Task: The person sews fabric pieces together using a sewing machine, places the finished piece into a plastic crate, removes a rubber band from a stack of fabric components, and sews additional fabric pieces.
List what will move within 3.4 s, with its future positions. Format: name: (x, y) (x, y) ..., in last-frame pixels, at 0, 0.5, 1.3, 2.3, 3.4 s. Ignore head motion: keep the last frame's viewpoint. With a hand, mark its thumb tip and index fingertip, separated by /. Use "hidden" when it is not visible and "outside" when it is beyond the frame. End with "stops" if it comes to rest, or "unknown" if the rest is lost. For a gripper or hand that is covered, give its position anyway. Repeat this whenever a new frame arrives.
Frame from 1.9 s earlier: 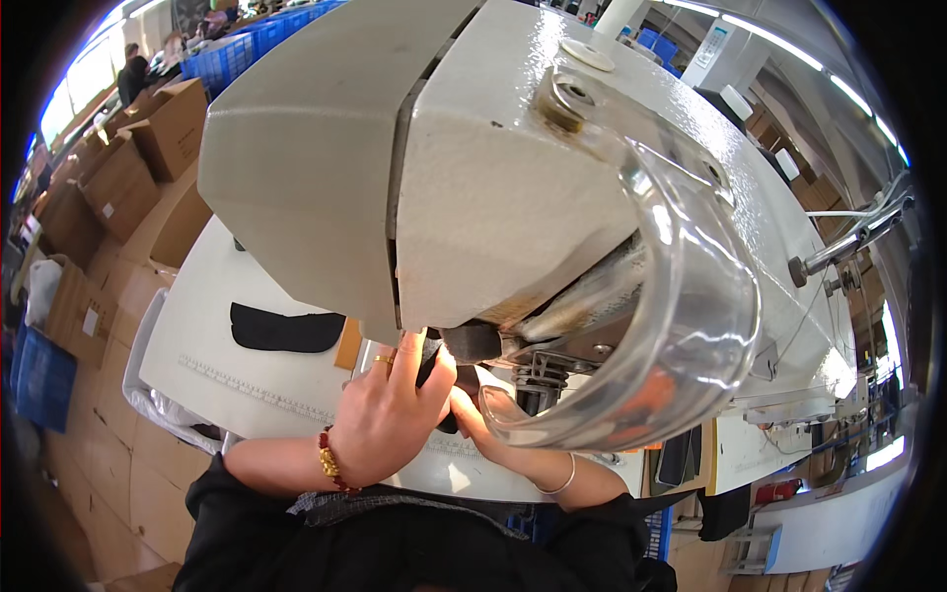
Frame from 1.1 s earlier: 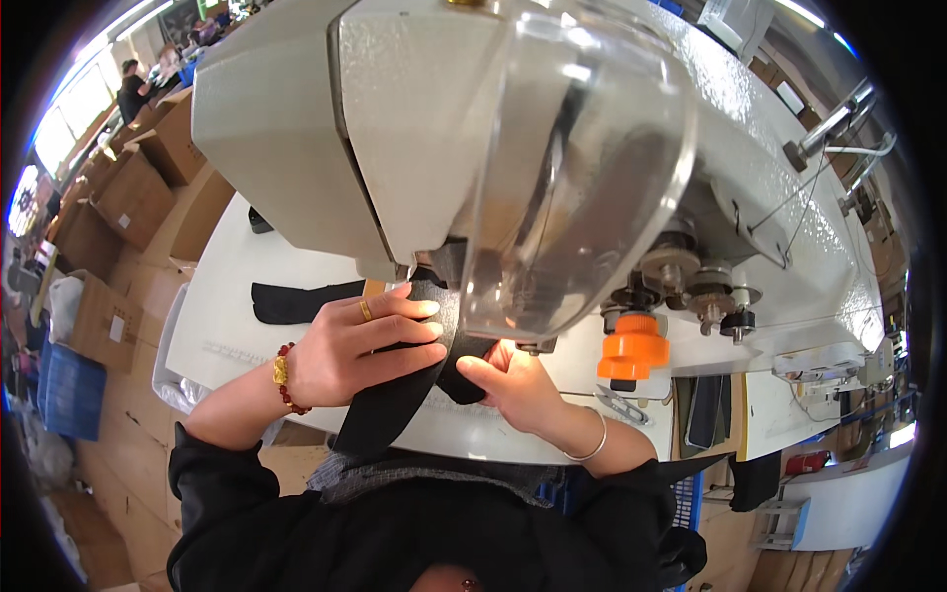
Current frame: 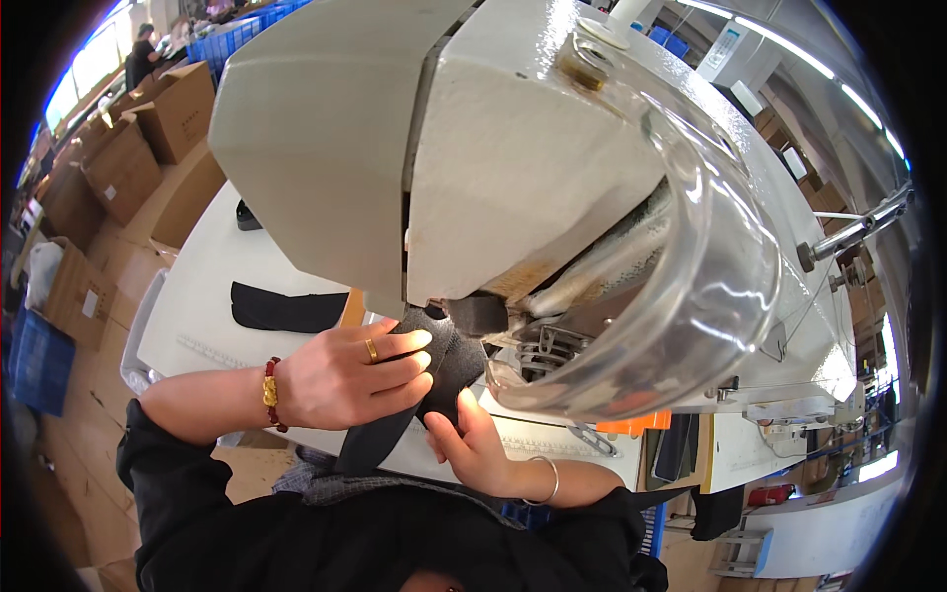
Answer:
black shoe upper with attached strip: (440, 367) (442, 370) (433, 364) (445, 380) (468, 364)
left hand: (395, 396)/(418, 380) (417, 354)/(429, 339) (392, 346)/(410, 340) (395, 367)/(399, 368) (421, 347)/(418, 321)
right hand: (424, 416)/(436, 427) (444, 385)/(445, 407) (445, 389)/(472, 398) (443, 434)/(485, 411) (505, 381)/(499, 356)

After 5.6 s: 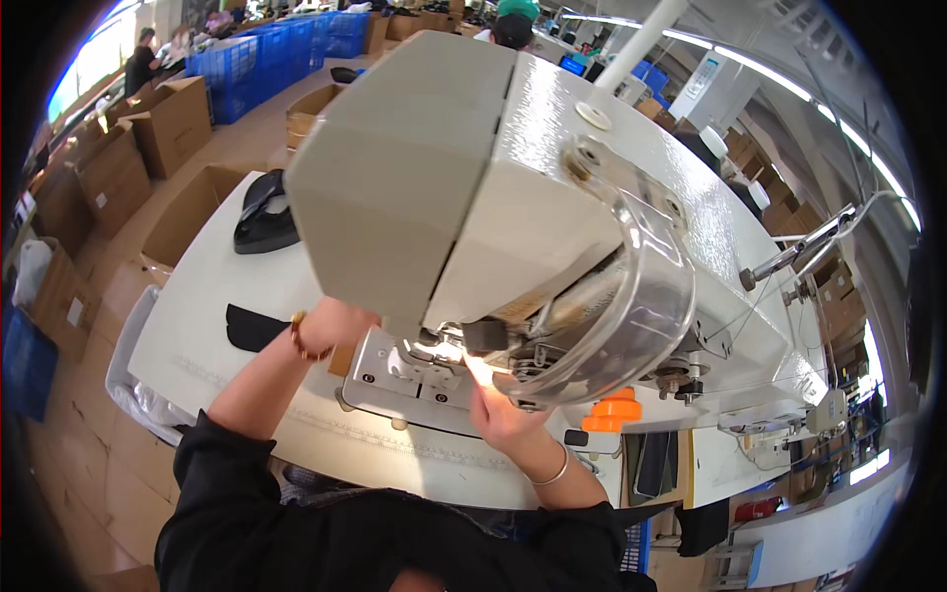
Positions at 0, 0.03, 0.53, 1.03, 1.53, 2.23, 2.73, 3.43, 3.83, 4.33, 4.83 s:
black shoe upper with attached strip: hidden hidden (278, 154) (239, 247) (253, 226) (253, 219) (243, 242) stops
curved black fabric strip: (259, 329) (259, 329) (259, 329) (259, 329) (259, 329) (259, 329) (259, 328) (326, 321) stops
black shoe upper: hidden hidden hidden hidden outside (654, 538) (415, 410) (426, 399) (426, 396) (424, 397) (448, 399)
left hand: (402, 311)/(415, 283) (399, 300)/(413, 274) (298, 229)/(292, 210) (253, 220)/(252, 207) (253, 243)/(245, 235) (259, 248)/(256, 229) (319, 360)/(326, 331) (408, 394)/(423, 368) (406, 400)/(420, 372) (403, 400)/(417, 373) (413, 391)/(420, 359)
right hand: (484, 384)/(468, 364) (487, 383)/(468, 362) (630, 422)/(622, 404) (655, 550)/(648, 543) (613, 563)/(622, 559) (677, 547)/(688, 541) (455, 413)/(447, 393) (439, 413)/(432, 393) (438, 417)/(432, 398) (440, 420)/(431, 397) (496, 397)/(500, 364)

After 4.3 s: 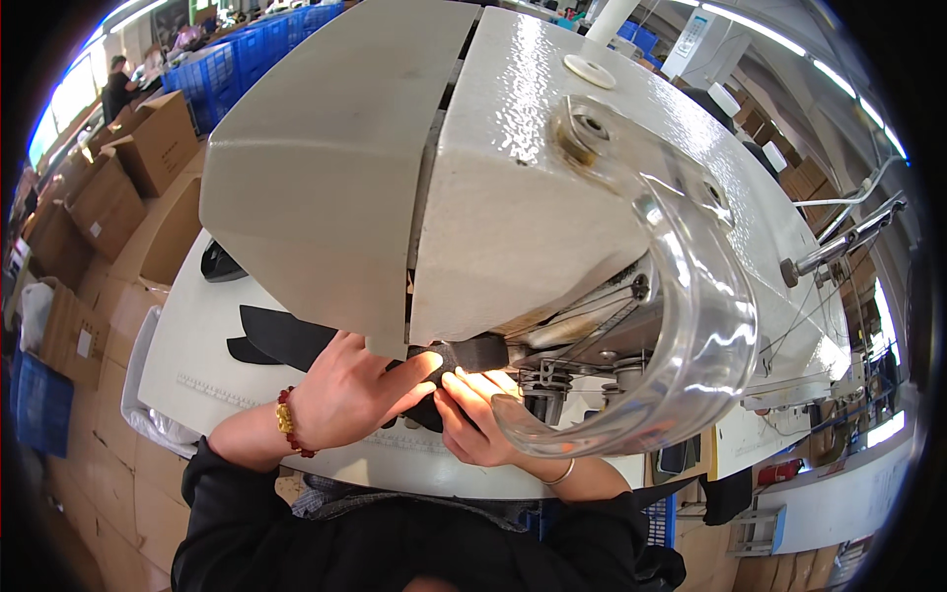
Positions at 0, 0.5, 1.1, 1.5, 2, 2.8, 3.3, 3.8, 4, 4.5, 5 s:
curved black fabric strip: (314, 343) (309, 344) (308, 347) (307, 345) (394, 377) (423, 370) (403, 413) (391, 440) (389, 442) (401, 420) (411, 423)
black shoe upper: (434, 397) (457, 400) (440, 398) (426, 398) (426, 394) (457, 399) (454, 396) (443, 421) (444, 426) (443, 392) (453, 394)
left hand: (411, 402)/(423, 374) (419, 394)/(423, 361) (428, 382)/(428, 352) (395, 387)/(421, 367) (362, 408)/(410, 381) (435, 397)/(441, 358) (393, 395)/(431, 361) (403, 417)/(430, 396) (388, 428)/(418, 409) (397, 421)/(419, 407) (399, 427)/(416, 411)
right hand: (452, 417)/(440, 396) (509, 387)/(510, 353) (457, 399)/(450, 372) (470, 397)/(455, 384) (486, 381)/(463, 365) (449, 401)/(449, 402) (451, 398)/(437, 390) (434, 407)/(426, 392) (443, 401)/(432, 400) (431, 415)/(431, 439) (424, 437)/(436, 440)

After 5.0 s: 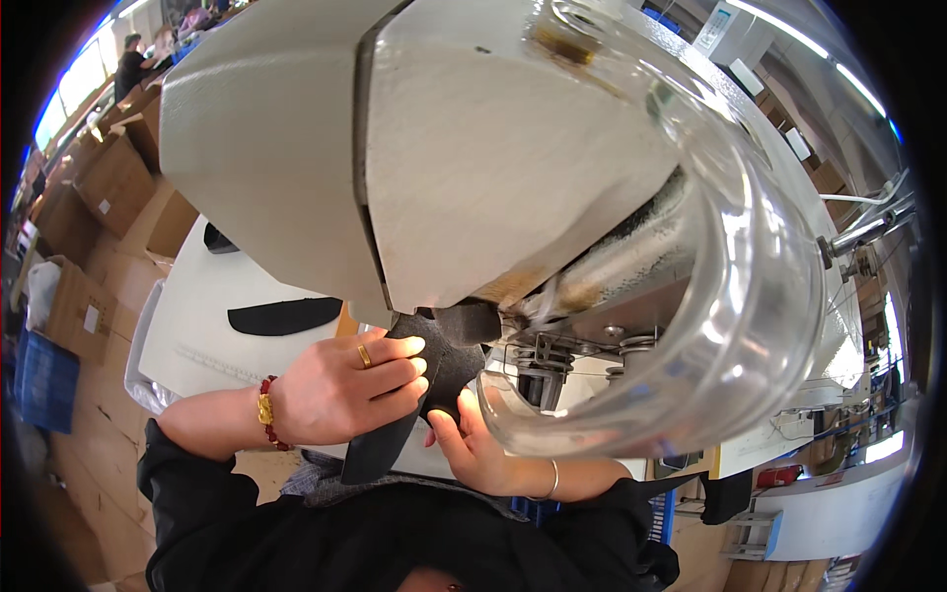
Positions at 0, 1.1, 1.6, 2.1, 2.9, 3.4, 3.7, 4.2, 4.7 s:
curved black fabric strip: (404, 400) (401, 360) (412, 354) (422, 361) (436, 334) (462, 356) (449, 352) hidden hidden
black shoe upper: (451, 371) (450, 350) (454, 356) (452, 384) (452, 372) (487, 364) (485, 366) hidden hidden
left hand: (393, 403)/(411, 387) (397, 348)/(413, 323) (392, 339)/(402, 331) (388, 373)/(396, 367) (405, 351)/(403, 334) (408, 346)/(405, 324) (413, 320)/(403, 288) (415, 319)/(406, 294) (412, 314)/(416, 285)
right hand: (420, 414)/(433, 419) (452, 390)/(464, 378) (444, 401)/(454, 403) (444, 416)/(466, 393) (481, 418)/(489, 371) (515, 373)/(525, 334) (486, 370)/(490, 343) (482, 365)/(479, 354) (496, 362)/(496, 352)

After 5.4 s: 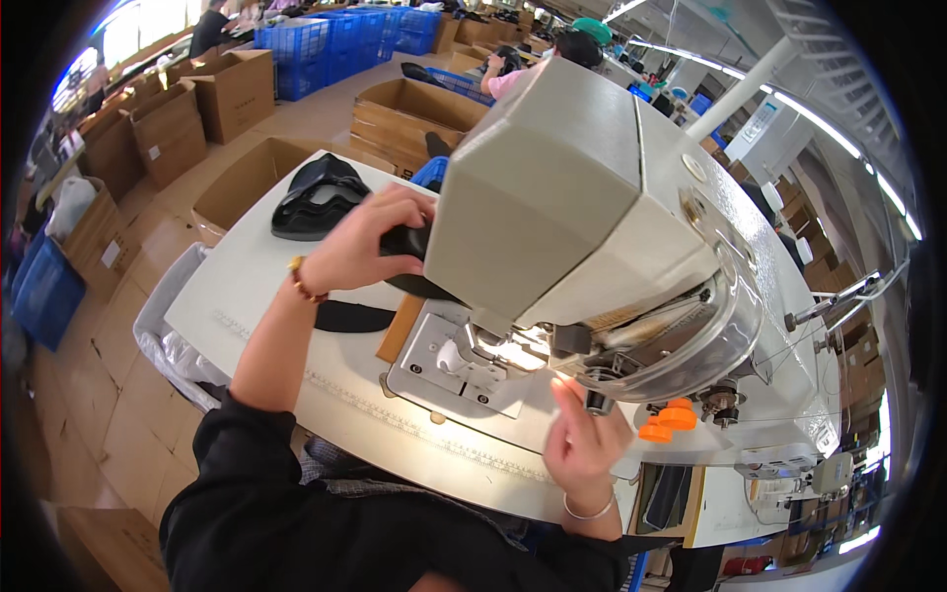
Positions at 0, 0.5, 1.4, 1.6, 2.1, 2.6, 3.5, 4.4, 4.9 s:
curved black fabric strip: (413, 244) (316, 195) (339, 205) stops
black shoe upper: (417, 262) (320, 194) (343, 198) stops
curved black fabric strip: (348, 317) (348, 317) (348, 317) (341, 316) (431, 295) (451, 291) (452, 280) (449, 294) (520, 325)
black shoe upper: hidden hidden outside outside (496, 415) (478, 393) (488, 396) (480, 395) (468, 390)
left hand: (415, 265)/(420, 232) (308, 225)/(305, 208) (351, 324)/(366, 287) (363, 346)/(375, 310) (397, 304)/(419, 273) (459, 386)/(480, 362) (457, 381)/(478, 360) (470, 373)/(480, 355) (407, 367)/(469, 366)
right hand: (570, 409)/(558, 388) (638, 474)/(635, 464) outside outside (534, 429)/(528, 405) (479, 401)/(477, 390) (516, 410)/(511, 384) (489, 401)/(501, 376) (492, 402)/(499, 383)

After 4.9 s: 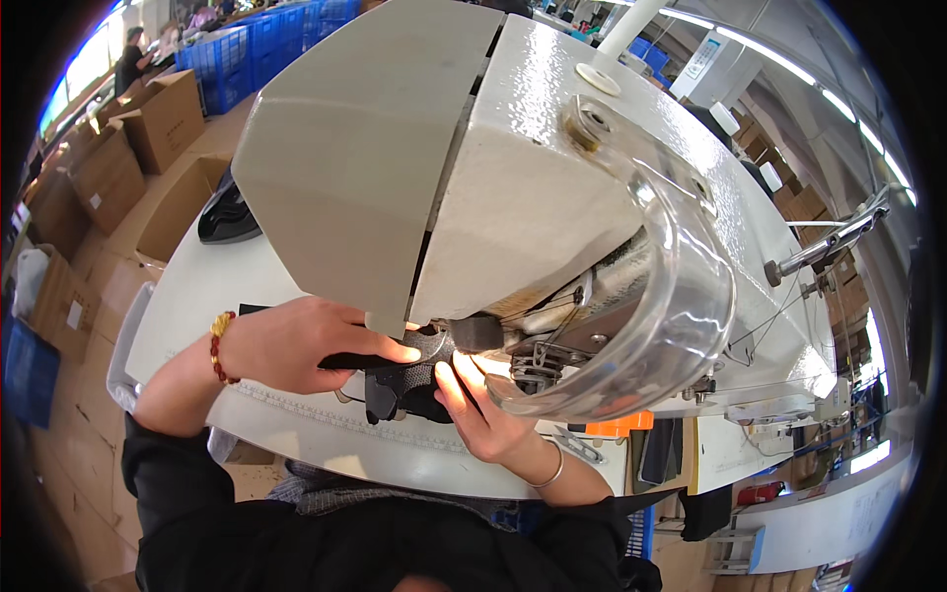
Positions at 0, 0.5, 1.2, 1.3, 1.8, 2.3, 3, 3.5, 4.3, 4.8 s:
curved black fabric strip: (352, 357) (384, 362) (415, 356) (416, 359) (379, 404) (369, 423) (402, 389) (400, 396) (400, 378) (402, 367)
black shoe upper: (413, 386) (418, 387) (444, 391) (445, 387) (431, 394) (430, 415) (445, 384) (446, 384) (445, 377) (438, 378)
left hand: (343, 375)/(404, 363) (362, 400)/(401, 368) (427, 384)/(425, 362) (431, 385)/(428, 364) (367, 379)/(409, 364) (384, 402)/(404, 397) (387, 414)/(400, 409) (397, 378)/(408, 377) (389, 376)/(400, 364) (394, 355)/(402, 347)
right hand: (445, 391)/(446, 371) (480, 364)/(455, 352) (430, 407)/(428, 408) (428, 405)/(430, 409) (425, 400)/(429, 391) (427, 409)/(425, 386) (421, 422)/(438, 421) (439, 406)/(432, 398) (434, 406)/(441, 393) (440, 407)/(453, 401)

